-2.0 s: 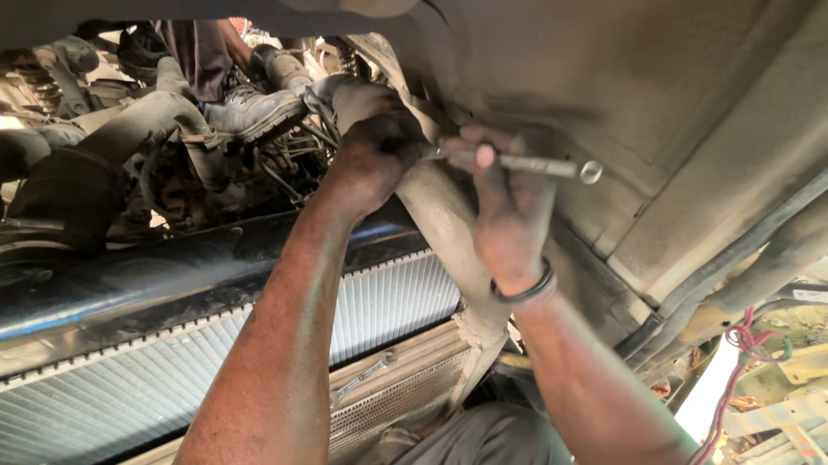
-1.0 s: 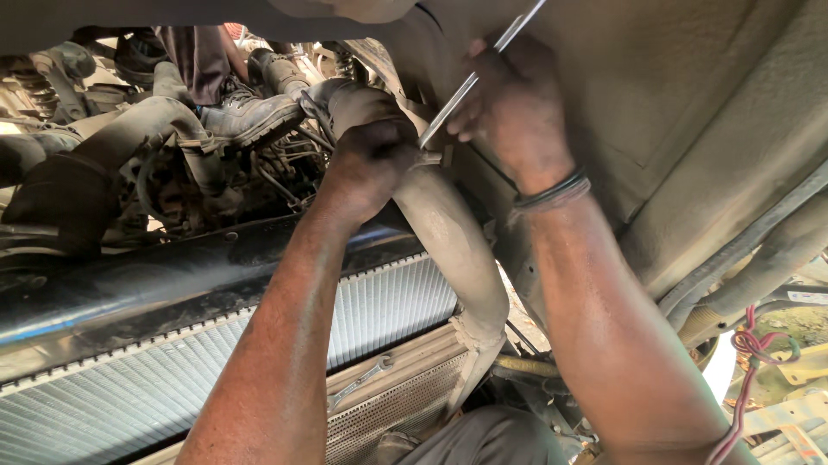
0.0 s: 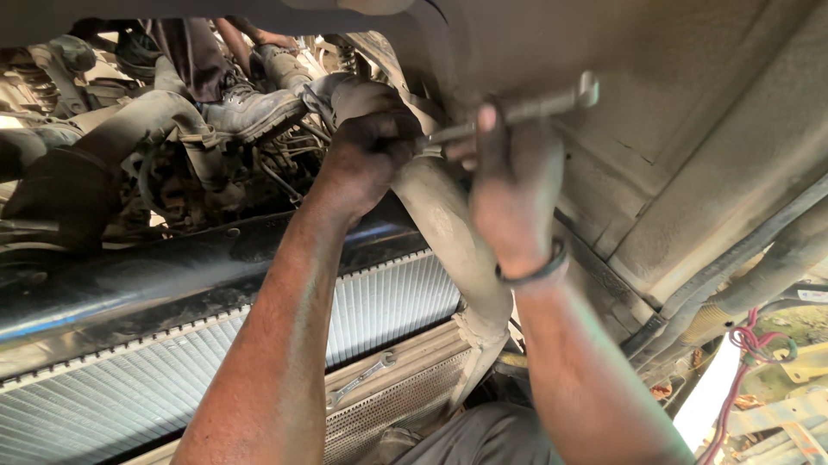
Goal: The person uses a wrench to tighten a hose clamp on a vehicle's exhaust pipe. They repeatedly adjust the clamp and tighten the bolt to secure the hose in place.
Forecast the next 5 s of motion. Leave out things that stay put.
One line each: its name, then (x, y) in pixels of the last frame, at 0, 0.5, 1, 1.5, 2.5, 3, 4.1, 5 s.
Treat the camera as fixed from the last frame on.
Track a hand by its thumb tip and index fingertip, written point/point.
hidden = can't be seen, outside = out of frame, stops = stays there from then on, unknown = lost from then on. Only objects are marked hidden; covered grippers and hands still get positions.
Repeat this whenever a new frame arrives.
long silver ring wrench: (510, 115) (484, 67) (500, 71) (497, 208) (475, 67) (497, 74) (518, 159) (515, 82)
right hand: (487, 111)/(476, 117) (475, 42)/(472, 64) (508, 47)/(497, 53) (495, 208)/(483, 184) (474, 28)/(468, 51) (500, 47)/(493, 57) (524, 144)/(495, 151) (517, 61)/(510, 61)

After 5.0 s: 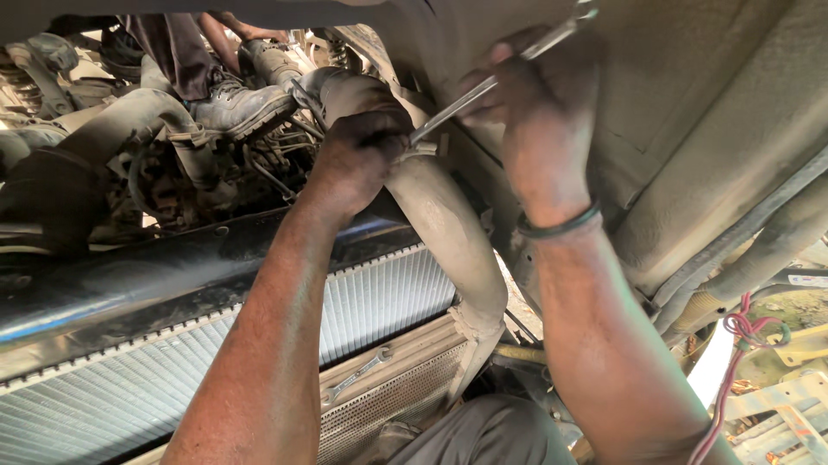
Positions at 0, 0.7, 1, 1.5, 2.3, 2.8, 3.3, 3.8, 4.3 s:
long silver ring wrench: (502, 74) (464, 221) (484, 200) (495, 134) (461, 69) (479, 64) (511, 120) (429, 237) (464, 215)
right hand: (503, 51)/(496, 52) (475, 233)/(465, 214) (505, 164)/(474, 179) (488, 84)/(468, 114) (453, 15)/(440, 26) (477, 38)/(460, 82) (508, 109)/(495, 116) (423, 251)/(429, 219) (475, 236)/(452, 208)

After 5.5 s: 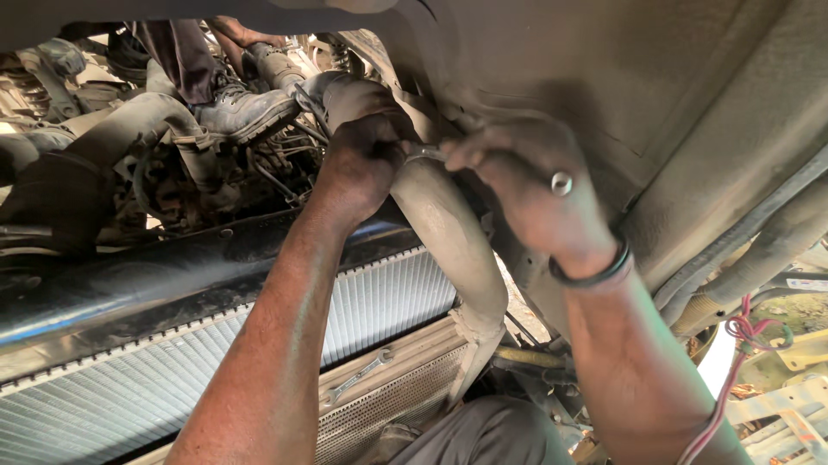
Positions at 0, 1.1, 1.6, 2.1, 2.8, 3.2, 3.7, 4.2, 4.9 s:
long silver ring wrench: (484, 167) (434, 65) (493, 90) (502, 95) (514, 134) (450, 230) (462, 220) (462, 225) (491, 179)
right hand: (486, 158)/(466, 160) (419, 1)/(428, 25) (475, 78)/(465, 105) (489, 62)/(478, 102) (512, 105)/(500, 126) (450, 225)/(447, 204) (465, 221)/(460, 197) (461, 222)/(450, 198) (480, 130)/(468, 185)

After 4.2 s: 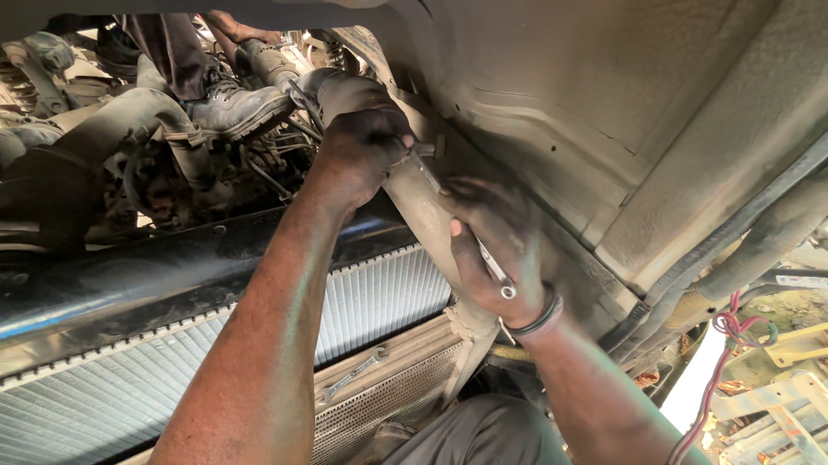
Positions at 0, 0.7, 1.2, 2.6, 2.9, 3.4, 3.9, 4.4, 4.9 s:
long silver ring wrench: (459, 220) (488, 173) (479, 72) (479, 66) (489, 66) (483, 202) (441, 231) (471, 204) (473, 72)
left hand: (409, 144)/(414, 139) (400, 137)/(402, 141) (403, 139)/(405, 136) (403, 145)/(408, 148) (396, 143)/(403, 151) (403, 143)/(410, 141) (407, 149)/(408, 147) (396, 146)/(404, 142) (386, 147)/(395, 138)
right hand: (458, 217)/(447, 192) (477, 123)/(466, 180) (456, 28)/(466, 66) (484, 38)/(469, 77) (504, 18)/(485, 57) (468, 179)/(463, 178) (433, 244)/(441, 215) (477, 181)/(465, 225) (450, 16)/(460, 56)

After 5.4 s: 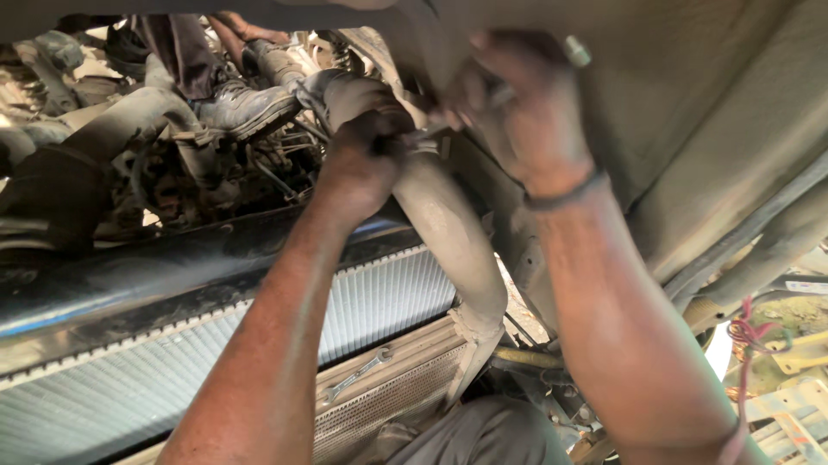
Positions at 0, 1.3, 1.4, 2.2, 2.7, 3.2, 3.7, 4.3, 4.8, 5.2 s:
long silver ring wrench: (497, 97) (521, 109) (517, 96) (443, 118) (428, 115) (428, 119) (428, 122) (428, 135) (415, 144) (413, 143)
metal hose clamp: (420, 147) (419, 154) (417, 150) (396, 123) (392, 115) (385, 116) (388, 112) (389, 121) (384, 126) (384, 127)
left hand: (401, 142)/(411, 129) (407, 153)/(410, 154) (409, 152)/(412, 150) (378, 121)/(371, 116) (374, 134)/(364, 128) (358, 136)/(358, 108) (352, 136)/(364, 98) (356, 164)/(338, 161) (350, 172)/(343, 171) (349, 169)/(341, 161)
right hand: (486, 37)/(479, 89) (513, 59)/(458, 104) (522, 51)/(467, 96) (421, 135)/(426, 126) (417, 126)/(424, 118) (413, 128)/(427, 112) (412, 124)/(427, 123) (433, 142)/(423, 129) (428, 150)/(424, 151) (427, 151)/(428, 153)

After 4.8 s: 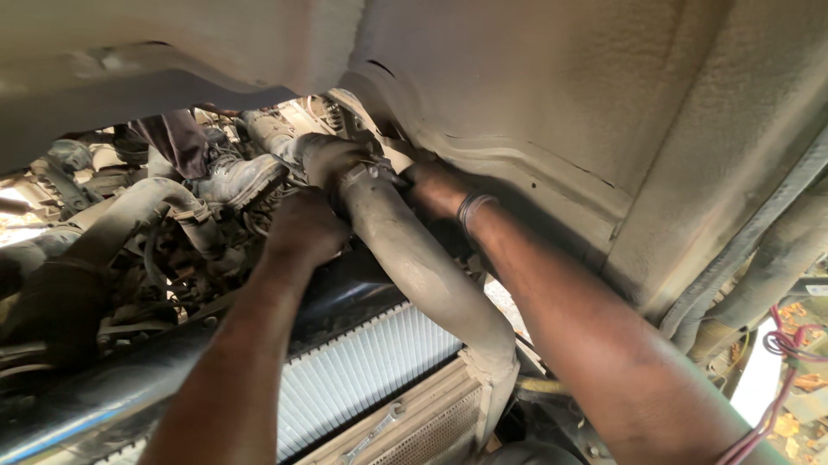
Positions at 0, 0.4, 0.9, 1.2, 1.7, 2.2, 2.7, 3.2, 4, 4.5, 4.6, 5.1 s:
long silver ring wrench: (400, 181) (398, 181) (423, 164) (412, 144) (408, 165) (393, 176) (404, 199) (386, 191) (400, 190) (415, 197) stops
left hand: (334, 223)/(328, 223) (332, 221)/(325, 214) (336, 223)/(326, 213) (341, 222)/(329, 216) (344, 194)/(344, 191) (355, 187)/(350, 182) (360, 186)/(355, 182) (342, 181)/(342, 172) (352, 190)/(344, 190) (341, 194)/(332, 189) stops
right hand: (413, 186)/(410, 186) (412, 186)/(414, 188) (404, 178)/(410, 179) (384, 156)/(396, 163) (375, 170)/(382, 168) (371, 186)/(367, 175) (374, 195)/(372, 179) (367, 181)/(368, 167) (376, 173)/(370, 156) (392, 180)/(379, 161) (402, 181)/(379, 156) (421, 193)/(403, 182)

